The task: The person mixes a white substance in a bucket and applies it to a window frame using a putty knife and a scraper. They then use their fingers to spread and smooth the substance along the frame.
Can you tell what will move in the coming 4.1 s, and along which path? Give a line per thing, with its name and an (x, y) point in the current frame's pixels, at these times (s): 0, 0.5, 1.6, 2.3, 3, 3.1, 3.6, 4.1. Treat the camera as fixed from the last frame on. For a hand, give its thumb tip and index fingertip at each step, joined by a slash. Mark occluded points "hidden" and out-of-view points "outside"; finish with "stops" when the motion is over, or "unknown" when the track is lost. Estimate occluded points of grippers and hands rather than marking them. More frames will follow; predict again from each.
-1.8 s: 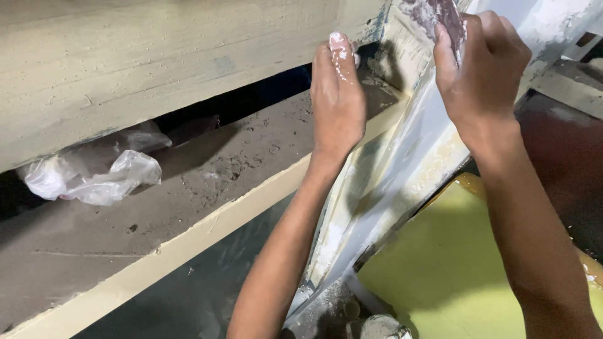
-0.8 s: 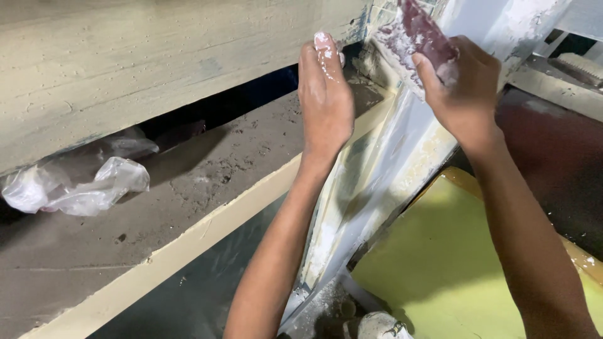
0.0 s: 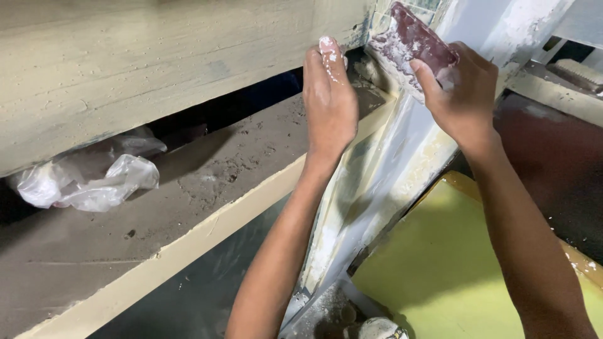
maroon plastic putty scraper: (411, 49) (415, 31) (403, 43) (409, 43) (403, 59) (411, 45) (403, 43) (476, 8)
right hand: (419, 65)/(433, 66) (431, 47)/(438, 50) (413, 63)/(425, 62) (424, 62)/(434, 55) (411, 76)/(419, 55) (425, 62)/(431, 49) (415, 61)/(426, 54) (494, 13)/(511, 3)

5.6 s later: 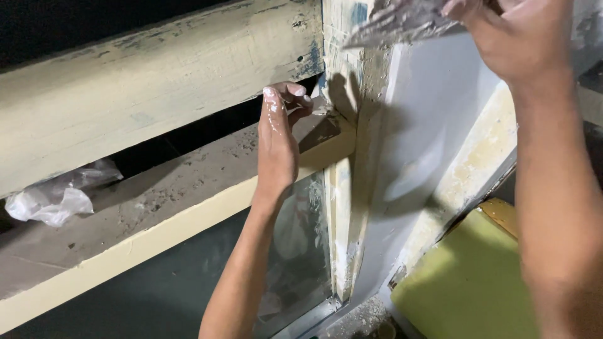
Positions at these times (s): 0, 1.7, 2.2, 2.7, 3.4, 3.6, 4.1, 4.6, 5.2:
maroon plastic putty scraper: (415, 21) hidden outside outside outside outside (390, 48) (369, 90) (452, 54)

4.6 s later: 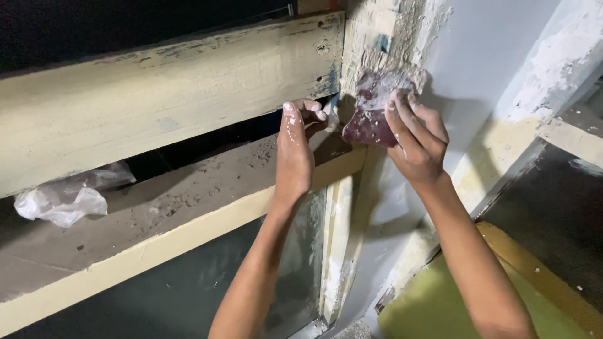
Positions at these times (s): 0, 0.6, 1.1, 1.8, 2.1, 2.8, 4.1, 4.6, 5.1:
maroon plastic putty scraper: (379, 108) (453, 81) (442, 99) (396, 83) (372, 92) (361, 135) (374, 70) (360, 83) (339, 97)
left hand: (286, 108)/(319, 111) (293, 106)/(322, 109) (301, 107)/(328, 110) (282, 106)/(309, 106) (281, 104)/(307, 110) (259, 108)/(295, 107) (270, 106)/(300, 114) (263, 105)/(295, 110) (263, 107)/(290, 110)
right hand: (394, 118)/(388, 104) (450, 103)/(451, 103) (451, 120)/(460, 122) (402, 115)/(413, 107) (382, 117)/(385, 110) (384, 153)/(386, 147) (375, 81)/(387, 81) (372, 103)/(381, 101) (350, 114)/(360, 113)

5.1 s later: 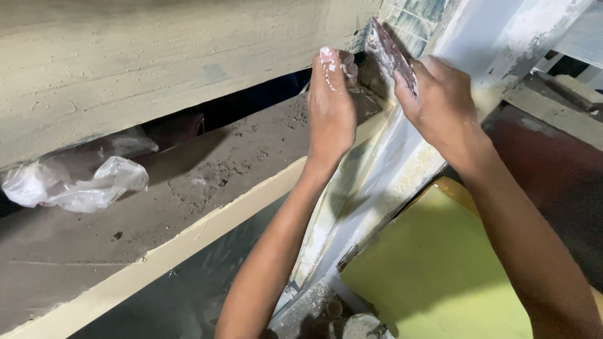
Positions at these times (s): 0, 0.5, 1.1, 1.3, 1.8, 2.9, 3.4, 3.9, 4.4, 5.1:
maroon plastic putty scraper: (389, 57) (435, 26) (414, 45) (428, 40) (404, 63) (406, 105) (476, 63) (466, 72) (423, 91) (467, 73)
left hand: (329, 57)/(343, 66) (333, 57)/(346, 72) (334, 56)/(349, 65) (334, 57)/(349, 66) (338, 56)/(353, 67) (318, 62)/(344, 68) (331, 57)/(349, 67) (425, 70)/(419, 61) (418, 55)/(411, 55) (415, 56)/(407, 65)
right hand: (401, 76)/(412, 75) (436, 41)/(441, 33) (424, 69)/(433, 68) (428, 61)/(439, 58) (416, 84)/(424, 79) (431, 123)/(418, 106) (484, 67)/(485, 64) (456, 89)/(463, 84) (420, 111)/(432, 99) (459, 95)/(466, 91)

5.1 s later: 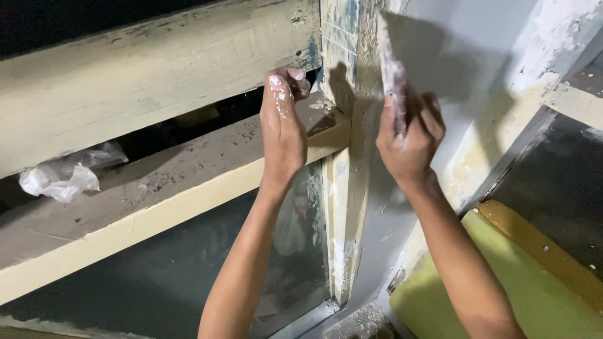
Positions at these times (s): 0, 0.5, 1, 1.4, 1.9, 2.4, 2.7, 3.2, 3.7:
maroon plastic putty scraper: (393, 77) (353, 119) (358, 99) (367, 123) (357, 104) (363, 141) (370, 161) (338, 190) (324, 195)
left hand: (275, 79)/(301, 82) (267, 81)/(295, 83) (260, 94)/(289, 96) (261, 99)/(289, 99) (255, 107)/(285, 105) (270, 140)/(293, 137) (285, 165)/(287, 158) (269, 205)/(269, 198) (264, 209)/(263, 202)
right hand: (390, 101)/(395, 96) (359, 142)/(362, 129) (367, 122)/(367, 106) (377, 141)/(377, 124) (369, 124)/(364, 102) (372, 160)/(372, 147) (369, 176)/(372, 176) (338, 208)/(341, 203) (326, 210)/(330, 205)

